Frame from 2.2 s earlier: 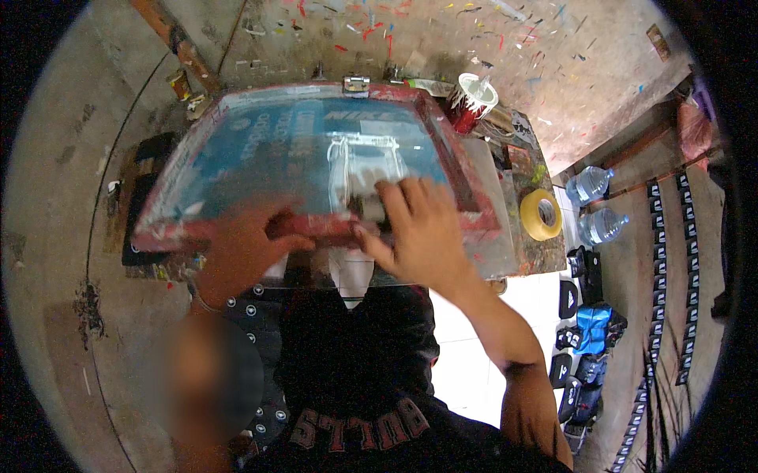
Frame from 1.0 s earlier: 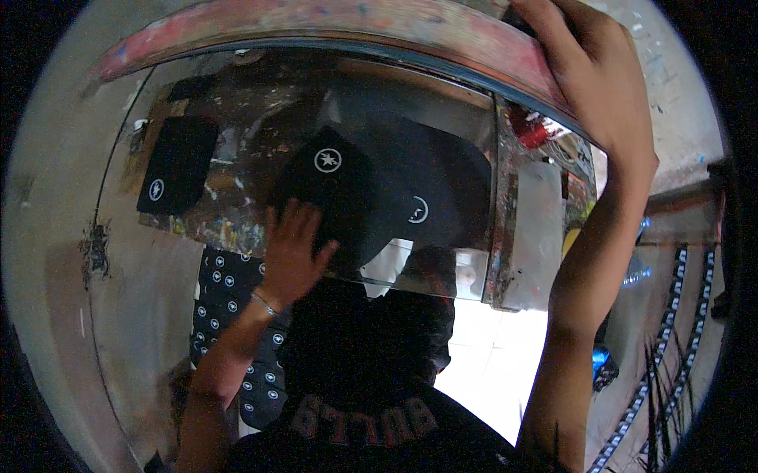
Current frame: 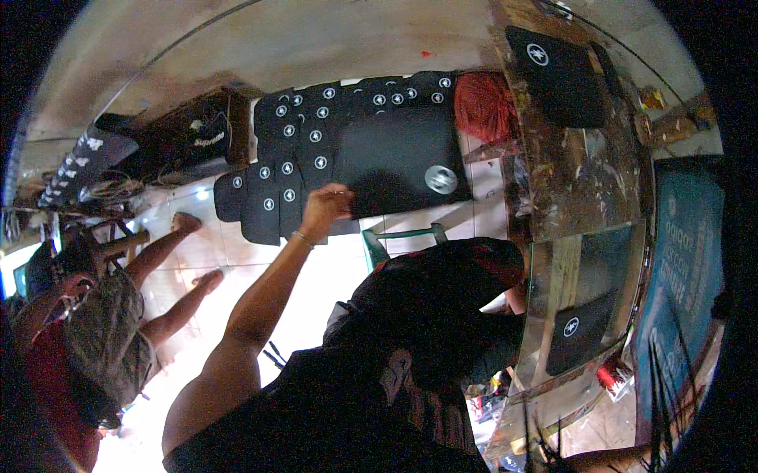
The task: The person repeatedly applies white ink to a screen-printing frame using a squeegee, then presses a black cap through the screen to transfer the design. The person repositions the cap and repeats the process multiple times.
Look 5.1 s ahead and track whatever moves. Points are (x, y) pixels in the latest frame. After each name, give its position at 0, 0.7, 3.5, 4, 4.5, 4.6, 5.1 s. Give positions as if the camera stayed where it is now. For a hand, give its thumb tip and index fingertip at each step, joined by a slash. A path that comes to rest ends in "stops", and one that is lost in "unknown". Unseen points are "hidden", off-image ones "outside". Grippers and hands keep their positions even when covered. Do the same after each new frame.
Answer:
red-framed blue printing screen: (681, 290) (690, 288) hidden hidden (677, 357) (677, 359) (613, 317)
translucent plastic sheet with logo: (581, 417) (581, 417) (581, 417) (581, 417) (585, 374) (594, 391) (572, 415)
black cap panel with white logo: (397, 163) (215, 240) hidden hidden hidden hidden hidden
black cap panel with white logo: (580, 335) (580, 335) (580, 338) (581, 337) (597, 349) (597, 349) hidden
left hand: (342, 196)/(345, 189) (230, 264)/(234, 271) (543, 295)/(574, 292) (545, 297)/(574, 291) (568, 375)/(575, 365) (569, 412)/(584, 392) (546, 291)/(570, 288)

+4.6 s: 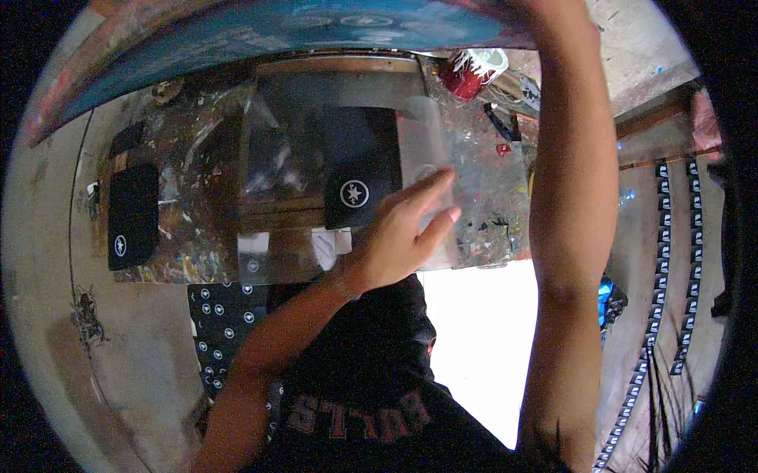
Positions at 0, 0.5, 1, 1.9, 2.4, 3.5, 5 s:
red-framed blue printing screen: (302, 30) (305, 165) (299, 165) (303, 164) (302, 164) (267, 38) (283, 2)
small wooden squeegee: hidden (359, 238) (351, 211) (349, 168) (358, 226) hidden hidden
translucent plastic sheet with logo: (426, 177) (486, 189) stops
black cap panel with white logo: (373, 166) hidden hidden hidden hidden (303, 209) (250, 357)
left hand: (462, 217)/(448, 172) (282, 269)/(271, 245) (294, 277)/(282, 255) (293, 276)/(284, 256) (294, 277)/(283, 253) (270, 256)/(250, 233) (261, 390)/(258, 386)
right hand: outside (355, 257)/(366, 225) (376, 215)/(363, 197) (369, 175)/(362, 160) (359, 238)/(366, 223) outside outside

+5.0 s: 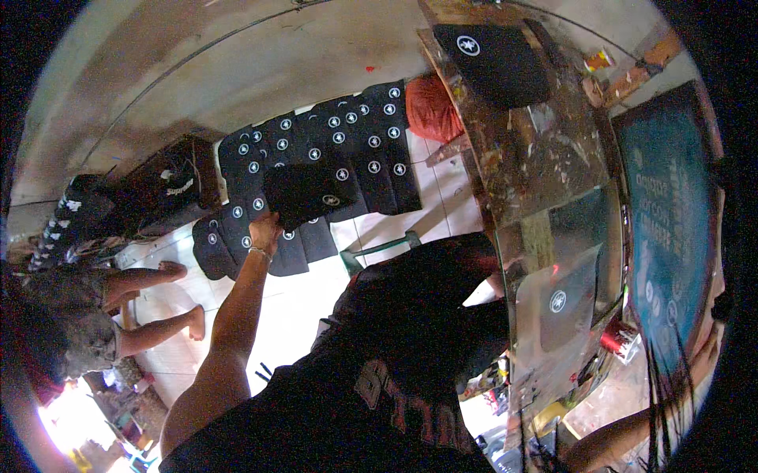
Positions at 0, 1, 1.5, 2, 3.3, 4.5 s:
red-framed blue printing screen: (669, 225) (677, 249) (673, 242) (670, 237) (676, 283) (677, 295)
black cap panel with white logo: (308, 193) (510, 156) (403, 170) (284, 217) hidden hidden
black cap panel with white logo: hidden hidden (522, 164) (522, 164) (519, 162) (538, 196)
left hand: (275, 217)/(278, 211) (457, 164)/(453, 166) (339, 188)/(335, 188) (292, 258)/(281, 253) (504, 205)/(518, 191) (499, 222)/(518, 188)
right hand: (716, 325)/(710, 332) (714, 312)/(706, 310) unknown

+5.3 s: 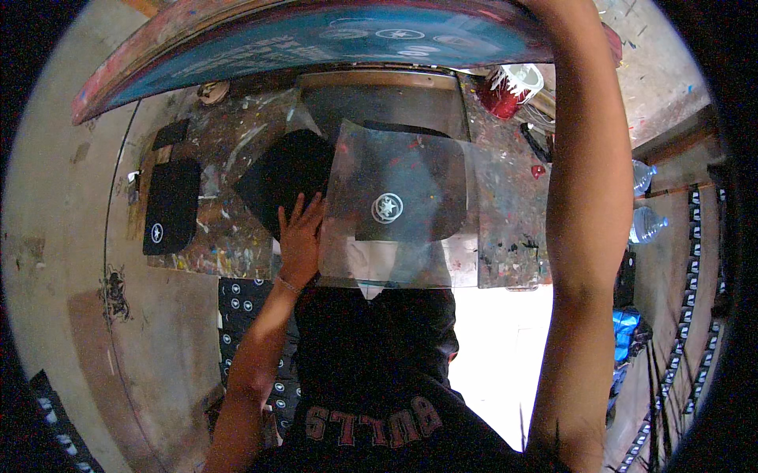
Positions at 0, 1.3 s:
red-framed blue printing screen: (343, 38) (360, 41)
black cap panel with white logo: (288, 183) (406, 183)
left hand: (328, 223)/(323, 199) (370, 231)/(364, 191)

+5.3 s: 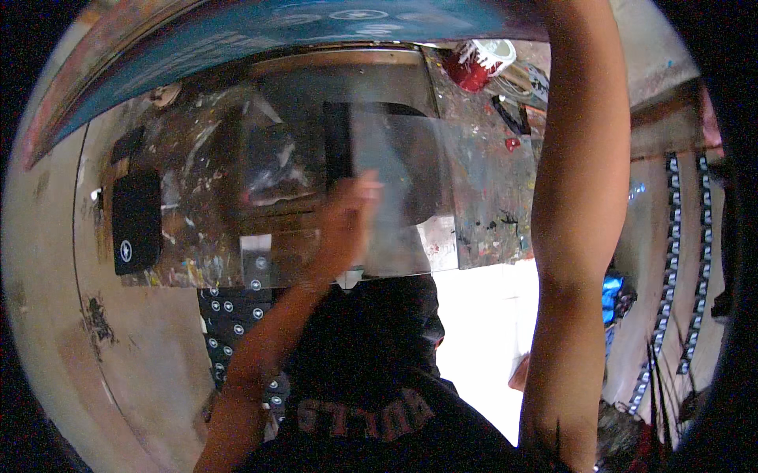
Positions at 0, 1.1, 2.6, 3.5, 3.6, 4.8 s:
red-framed blue printing screen: (290, 26) (301, 166) (303, 161) (251, 37) (253, 31) (289, 4)
small wooden squeegee: hidden (355, 202) (361, 228) hidden hidden hidden
translucent plastic sheet with logo: (400, 189) (489, 189) (489, 189) (489, 189) (489, 189) hidden
black cap panel with white logo: (379, 163) hidden hidden (350, 172) (332, 181) (243, 351)
left hand: (378, 198)/(380, 175) (297, 277)/(286, 258) (311, 277)/(299, 249) (373, 255)/(362, 223) (337, 255)/(323, 226) (254, 388)/(254, 384)
right hand: outside (378, 209)/(369, 193) (370, 242)/(372, 229) outside unknown

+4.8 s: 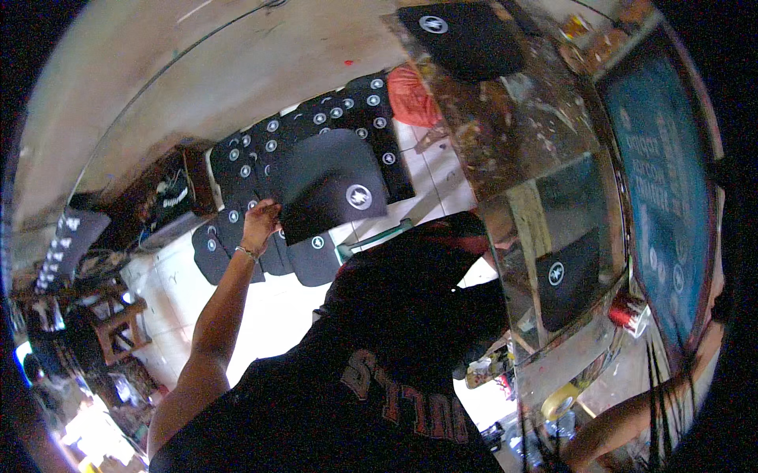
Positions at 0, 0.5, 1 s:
red-framed blue printing screen: (663, 195) (682, 207) (663, 202)
black cap panel with white logo: (332, 186) (271, 263) (276, 250)
left hand: (274, 206)/(277, 204) (288, 294)/(284, 293) (294, 214)/(290, 215)

